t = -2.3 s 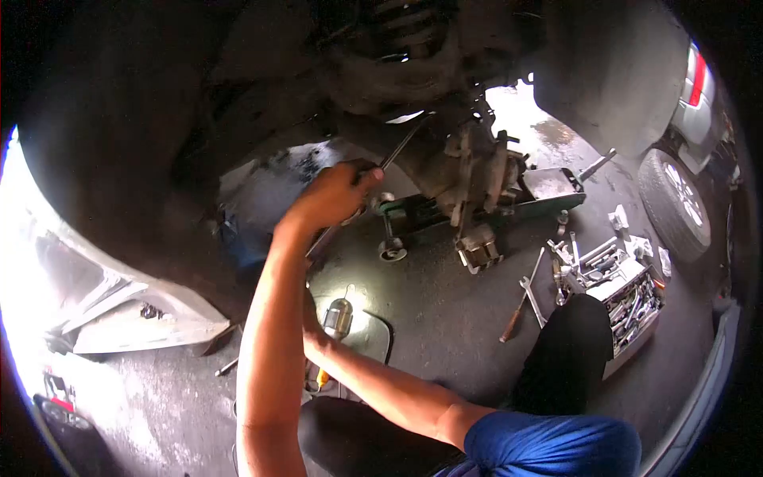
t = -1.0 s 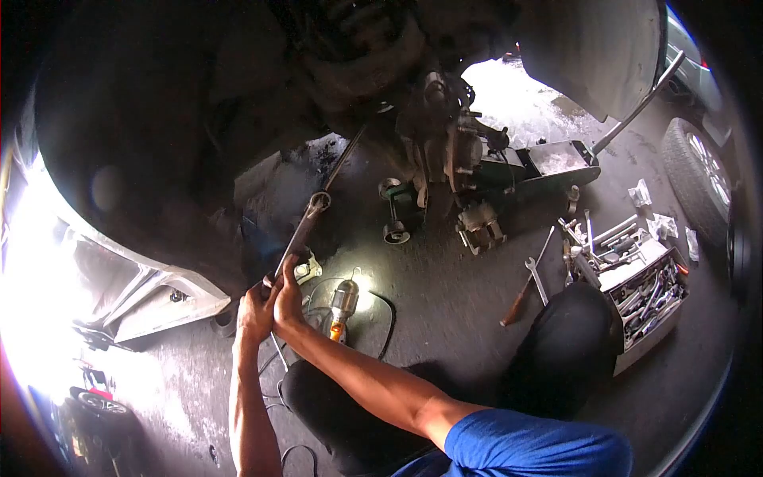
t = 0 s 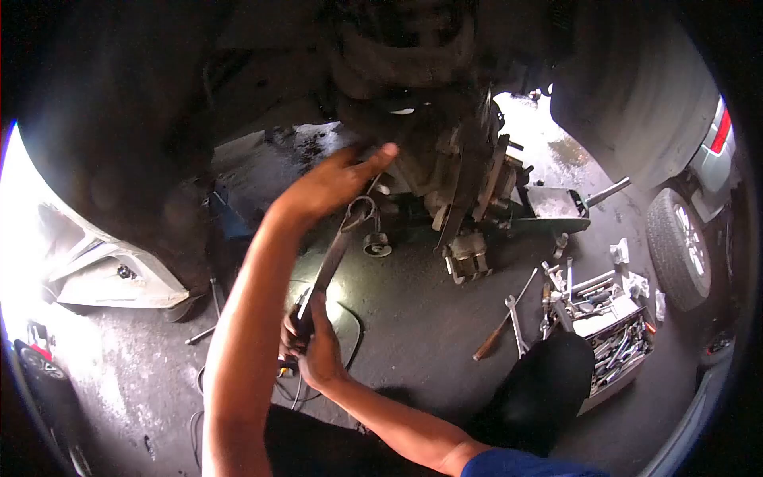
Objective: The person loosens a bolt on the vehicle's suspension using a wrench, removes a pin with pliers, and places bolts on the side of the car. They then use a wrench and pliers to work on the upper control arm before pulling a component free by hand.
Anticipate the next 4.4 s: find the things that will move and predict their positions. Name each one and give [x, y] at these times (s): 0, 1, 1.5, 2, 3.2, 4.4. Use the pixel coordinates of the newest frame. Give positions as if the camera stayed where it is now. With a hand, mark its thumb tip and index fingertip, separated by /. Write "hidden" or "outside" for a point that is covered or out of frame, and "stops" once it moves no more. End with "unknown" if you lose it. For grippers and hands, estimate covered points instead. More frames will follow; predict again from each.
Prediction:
large combination wrench: [379, 175] [373, 181] [356, 169] [358, 170] [394, 158] [369, 172]
long silver combination wrench: [327, 270] [400, 306] [395, 318] hidden [401, 315] [349, 277]
left hand: [398, 157]/[371, 156] [381, 181]/[378, 176] [360, 171]/[357, 167] [362, 175]/[351, 179] [398, 157]/[388, 163] [390, 143]/[368, 172]
right hand: [324, 292]/[296, 332] [395, 306]/[410, 325] [383, 313]/[398, 331] [385, 320]/[395, 327] [392, 317]/[406, 339] [348, 297]/[328, 319]

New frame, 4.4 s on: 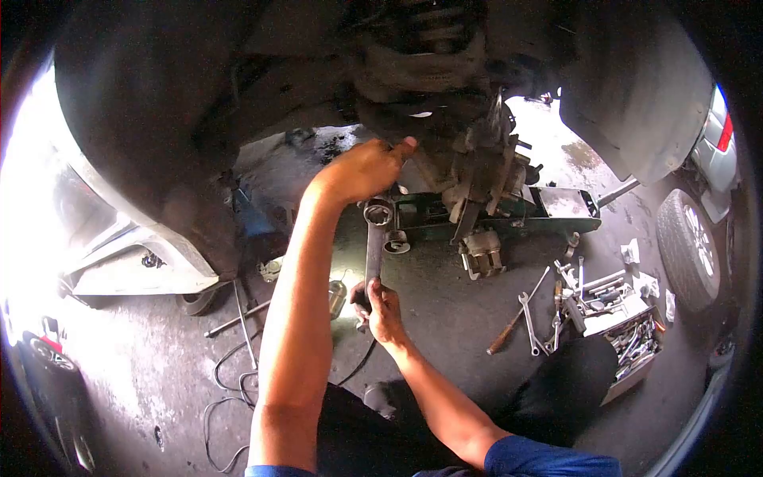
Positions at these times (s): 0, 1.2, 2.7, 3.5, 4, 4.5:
large combination wrench: [395, 165] [405, 157] [425, 170] [396, 188] [404, 177] [415, 180]
long silver combination wrench: [374, 262] [320, 263] [362, 269] [410, 286] [423, 295] [434, 285]
left hand: [413, 139]/[393, 166] [366, 178]/[352, 194] [314, 289]/[325, 288] [400, 169]/[406, 167] [406, 161]/[412, 166] [421, 153]/[431, 165]
right hand: [373, 280]/[353, 302] [333, 266]/[289, 295] [368, 283]/[335, 332] [398, 300]/[402, 317] [405, 299]/[410, 316] [416, 294]/[414, 311]

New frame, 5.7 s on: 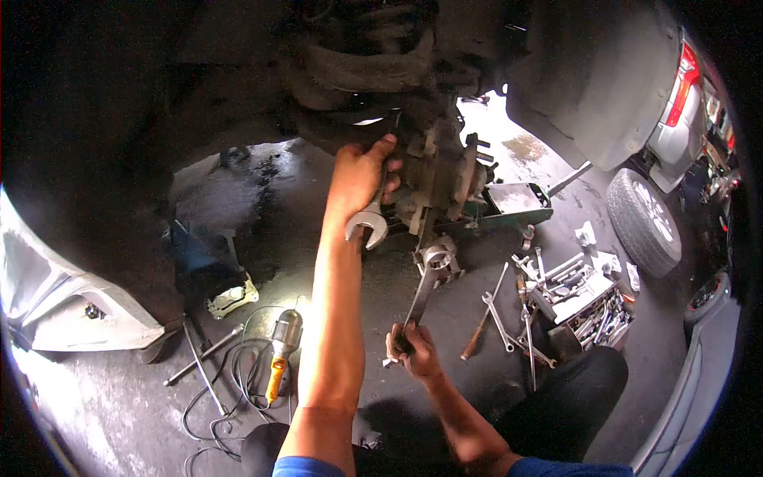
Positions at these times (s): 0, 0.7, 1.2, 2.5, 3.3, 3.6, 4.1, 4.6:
large combination wrench: [381, 185] [381, 169] [384, 171] [406, 166] [329, 222] [324, 212] [332, 216] [363, 190]
long silver combination wrench: [418, 304] [328, 287] [333, 306] [364, 313] [368, 319] [382, 321] [389, 331] [390, 330]
left hand: [392, 138]/[393, 148] [397, 138]/[393, 151] [390, 147]/[369, 163] [317, 282]/[325, 280] [332, 211]/[339, 210] [327, 207]/[328, 202] [330, 209]/[334, 207] [366, 175]/[374, 179]
right hand: [410, 321]/[398, 346] [322, 307]/[300, 347] [340, 323]/[305, 393] [373, 331]/[357, 398] [359, 329]/[373, 348] [385, 329]/[404, 341] [387, 338]/[403, 348] [383, 342]/[395, 349]

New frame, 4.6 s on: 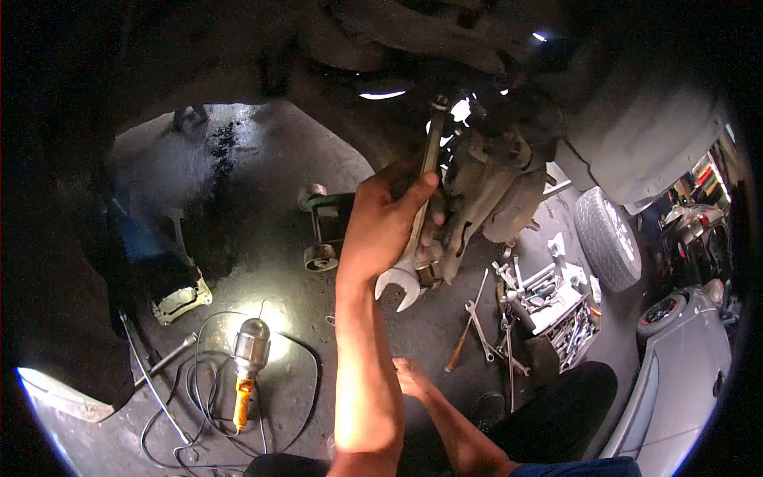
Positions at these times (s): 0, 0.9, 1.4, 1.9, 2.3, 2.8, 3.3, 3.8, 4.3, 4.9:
large combination wrench: [423, 198] [502, 206] [472, 183] [482, 184] [529, 184] [600, 231] [608, 217] [517, 181] [362, 207] [373, 198]
long silver combination wrench: [385, 351] [399, 354] [421, 351] [483, 431] [513, 444] [536, 446] [565, 413] [420, 368] [388, 358] [394, 334]
left hand: [440, 178]/[435, 183] [533, 157]/[514, 164] [497, 148]/[462, 168] [510, 149]/[464, 146] [529, 190]/[528, 217] [590, 269]/[564, 286] [601, 258]/[568, 286] [551, 177]/[508, 185] [379, 193]/[375, 199] [388, 190]/[385, 183]
right hand: [376, 363]/[385, 368] [407, 364]/[414, 380] [428, 372]/[389, 397] [489, 427]/outside [514, 443]/outside [526, 444]/outside [548, 432]/outside [425, 416]/[390, 465] [381, 366]/[383, 374] [388, 352]/[386, 372]

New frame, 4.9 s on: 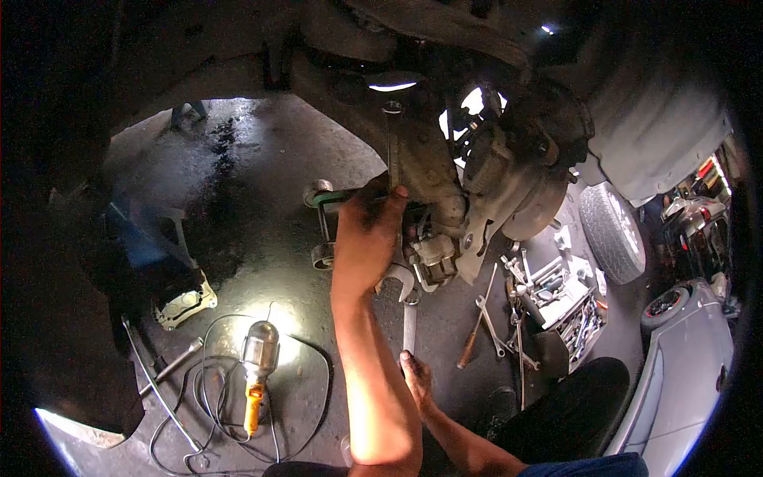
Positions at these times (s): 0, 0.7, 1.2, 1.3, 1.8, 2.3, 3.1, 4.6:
large combination wrench: [395, 197] [344, 235] [451, 360] [470, 353] hidden hidden hidden hidden
long silver combination wrench: [409, 334] [417, 328] [471, 328] [479, 330] hidden hidden hidden hidden
left hand: [412, 188]/[407, 179] [350, 230]/[339, 226] [467, 345]/[457, 347] [481, 348]/[474, 341] [562, 362]/[555, 347] unknown
right hand: [404, 353]/[402, 374] [408, 348]/[402, 363] [463, 334]/[454, 335] [474, 333]/[467, 334] [468, 306]/[472, 302] [430, 324]/[424, 322] [401, 346]/[399, 349] [387, 365]/[385, 369]

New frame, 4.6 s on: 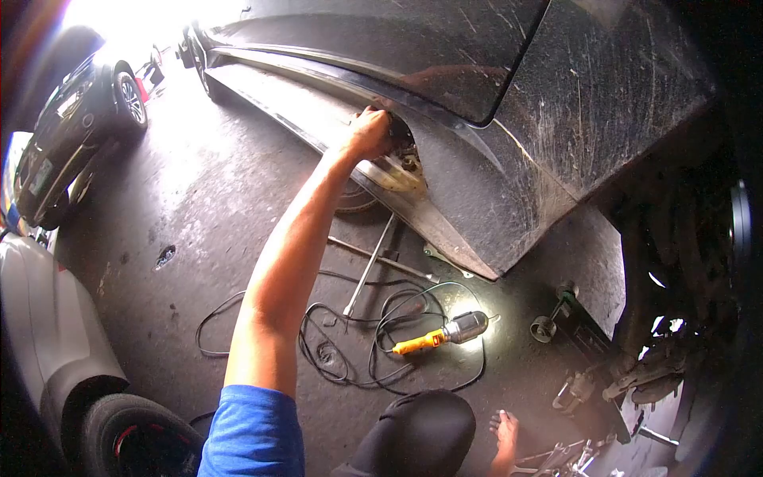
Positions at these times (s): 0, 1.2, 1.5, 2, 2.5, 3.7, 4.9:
bunch of nuts and bolts: [397, 143] [385, 140] [380, 140] [377, 140] stops
left hand: [396, 140]/[388, 133] [366, 124]/[368, 121] [353, 127]/[350, 118] [404, 153]/[400, 141] [378, 150]/[374, 141] [399, 172]/[406, 159] [397, 162]/[400, 150]

